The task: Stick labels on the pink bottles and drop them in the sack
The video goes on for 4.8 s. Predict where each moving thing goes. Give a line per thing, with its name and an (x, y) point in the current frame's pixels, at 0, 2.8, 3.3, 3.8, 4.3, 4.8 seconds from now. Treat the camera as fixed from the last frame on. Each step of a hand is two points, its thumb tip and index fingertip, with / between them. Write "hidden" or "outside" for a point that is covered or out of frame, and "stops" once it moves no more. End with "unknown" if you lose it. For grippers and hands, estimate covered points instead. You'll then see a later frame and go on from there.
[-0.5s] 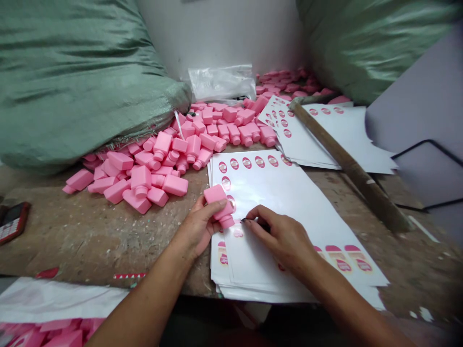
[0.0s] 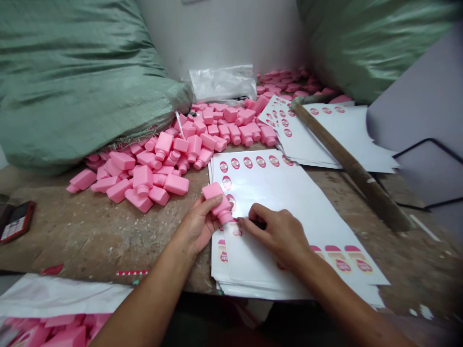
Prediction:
black pen-like tool: (255, 222) hidden (400, 233) (351, 261) (299, 256) (293, 254)
pink plastic bottle: (143, 179) (143, 179) (131, 207) (253, 217) (245, 222) (245, 224)
left hand: (222, 197)/(223, 192) (136, 207)/(145, 188) (134, 211)/(134, 199) (270, 224)/(257, 208) (253, 212)/(250, 207) (248, 213)/(246, 206)

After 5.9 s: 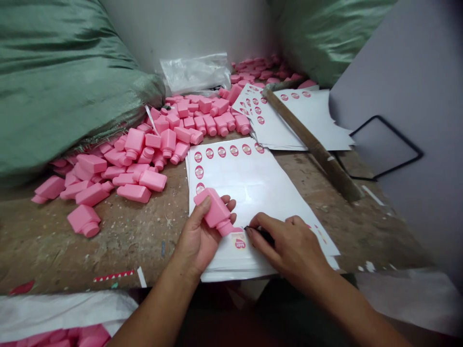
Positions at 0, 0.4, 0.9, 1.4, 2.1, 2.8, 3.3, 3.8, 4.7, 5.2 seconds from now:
black pen-like tool: (262, 233) (280, 231) hidden hidden (275, 226) (294, 231) (284, 233) (280, 235) (295, 235) (307, 235)
pink plastic bottle: (213, 210) (215, 213) (243, 233) (249, 238) (246, 261) hidden hidden hidden hidden hidden
pink plastic bottle: (134, 193) (134, 193) (134, 193) (134, 193) (134, 193) (136, 195) (227, 213) (233, 220) (237, 224) (252, 243)
pink and cream label: (239, 240) (241, 237) (254, 239) (252, 236) (249, 252) hidden hidden hidden hidden hidden
pink and cream label: (259, 243) (259, 243) (259, 243) (259, 243) (259, 243) (259, 243) (259, 243) (259, 243) (271, 243) (262, 248)
left hand: (211, 197)/(215, 195) (215, 199)/(217, 195) (223, 201)/(241, 204) (233, 207)/(248, 209) (274, 266)/(248, 229) (136, 201)/(140, 187) (240, 207)/(229, 198) (244, 213)/(238, 206) (241, 207)/(241, 205) (237, 207)/(260, 215)
right hand: (252, 228)/(254, 233) (251, 226)/(263, 238) (263, 219)/(278, 235) (260, 216)/(274, 231) (253, 224)/(262, 218) (278, 229)/(273, 232) (270, 230)/(268, 231) (268, 229)/(268, 235) (280, 225)/(297, 240) (271, 229)/(284, 241)

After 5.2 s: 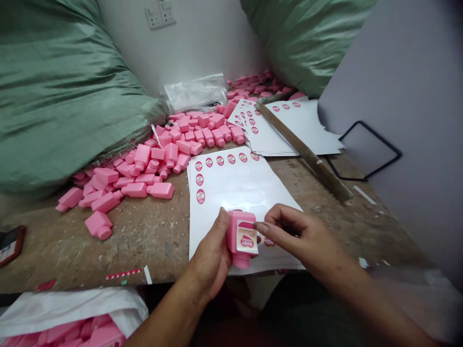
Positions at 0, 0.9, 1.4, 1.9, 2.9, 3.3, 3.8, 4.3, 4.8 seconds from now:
black pen-like tool: (286, 227) (278, 226) (308, 223) (294, 232) (290, 234) (293, 234) (295, 232) (292, 234) (290, 234)
pink plastic bottle: (242, 237) (136, 323) hidden hidden hidden hidden hidden hidden hidden
pink plastic bottle: (161, 190) (161, 190) (166, 189) (242, 215) (242, 220) stops
left hand: (226, 205)/(249, 213) outside/(165, 285) (166, 194)/(174, 183) (238, 202)/(237, 199) (251, 215)/(246, 205) (250, 214)/(245, 205) (249, 214)/(245, 205) (251, 215)/(247, 206) (248, 214)/(244, 205)
right hand: (256, 223)/(269, 234) (252, 225)/(263, 219) (291, 219)/(290, 225) (282, 227)/(282, 233) (278, 226)/(282, 235) (280, 227)/(282, 235) (277, 227)/(280, 235) stops

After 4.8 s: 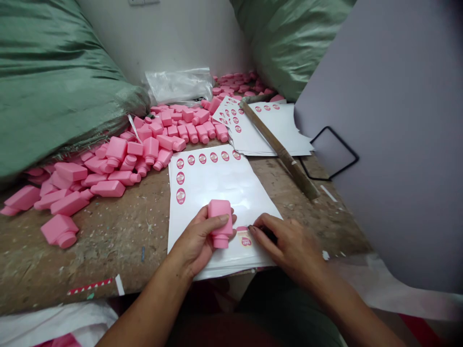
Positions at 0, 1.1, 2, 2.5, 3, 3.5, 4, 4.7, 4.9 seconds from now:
black pen-like tool: (266, 232) (280, 230) (265, 235) (271, 229) (298, 229) (328, 230) (360, 230) (289, 227) (281, 231)
pink plastic bottle: (220, 223) (235, 245) (241, 253) (237, 263) hidden hidden hidden hidden hidden
pink plastic bottle: (60, 230) (60, 230) (60, 230) (60, 230) (60, 230) (68, 230) (106, 203) (240, 209) (240, 214)
pink and cream label: (245, 237) (241, 241) (239, 241) (235, 249) hidden hidden hidden hidden hidden
left hand: (228, 215)/(225, 205) (209, 208)/(234, 210) (263, 261)/(236, 218) (261, 269)/(235, 224) outside/(58, 315) (63, 245)/(75, 220) (116, 203)/(108, 199) (245, 210)/(239, 199) (250, 210)/(243, 202)
right hand: (254, 227)/(257, 235) (252, 224)/(263, 239) (248, 229)/(250, 221) (246, 232)/(239, 231) unknown

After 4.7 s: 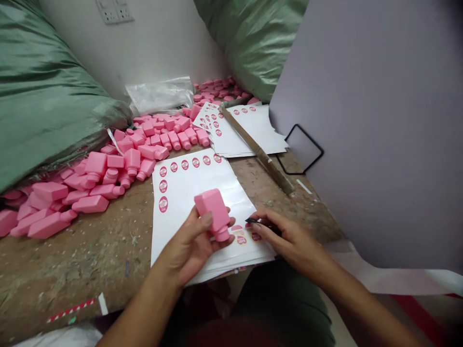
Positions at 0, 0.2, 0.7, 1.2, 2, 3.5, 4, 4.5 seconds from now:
black pen-like tool: (264, 225) (258, 229) (255, 233) (256, 233) (284, 226) (253, 229) (267, 222) (279, 217)
pink plastic bottle: (213, 213) (216, 217) (212, 216) (208, 215) (222, 226) (168, 300) hidden hidden
pink plastic bottle: (51, 226) (51, 226) (51, 226) (51, 226) (51, 226) (51, 226) (14, 242) (86, 212)
pink and cream label: (239, 235) (239, 235) (239, 235) (239, 235) (242, 238) (171, 307) hidden hidden
left hand: (215, 213)/(215, 203) (224, 213)/(221, 205) (218, 209)/(219, 204) (211, 208)/(214, 203) (216, 206)/(227, 207) outside/(182, 288) (47, 232)/(40, 223) (90, 218)/(77, 206)
right hand: (254, 223)/(250, 224) (250, 228)/(246, 228) (248, 230)/(246, 233) (248, 230)/(245, 231) (251, 223)/(268, 236) (234, 236)/(241, 222) unknown

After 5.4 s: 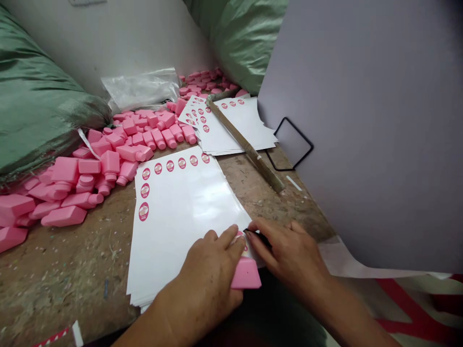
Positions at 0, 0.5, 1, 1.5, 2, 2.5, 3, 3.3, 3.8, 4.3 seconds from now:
black pen-like tool: (259, 237) (267, 233) (260, 235) (261, 237) (261, 233) (263, 234) (257, 235) (259, 234) (277, 231) (292, 227)
pink plastic bottle: (245, 274) (246, 275) (246, 274) (246, 274) (245, 274) (247, 274) (223, 238) (203, 229) stops
pink and cream label: (242, 241) (242, 241) (242, 241) (242, 241) (242, 241) (242, 241) (242, 241) (242, 241) (242, 241) (261, 228)
left hand: (236, 291)/(243, 237) (236, 290)/(245, 243) (239, 290)/(245, 241) (238, 290)/(245, 241) (235, 287)/(244, 243) (236, 288)/(245, 243) (243, 258)/(233, 237) (221, 227)/(217, 223) (221, 228)/(216, 225) (221, 226)/(214, 223)
right hand: (253, 231)/(251, 237) (254, 230)/(253, 233) (252, 230)/(251, 235) (252, 230)/(251, 236) (252, 229)/(252, 233) (252, 229)/(250, 233) (247, 230)/(250, 233) (246, 230)/(256, 236) (256, 232)/(255, 223) (265, 227)/(264, 227)

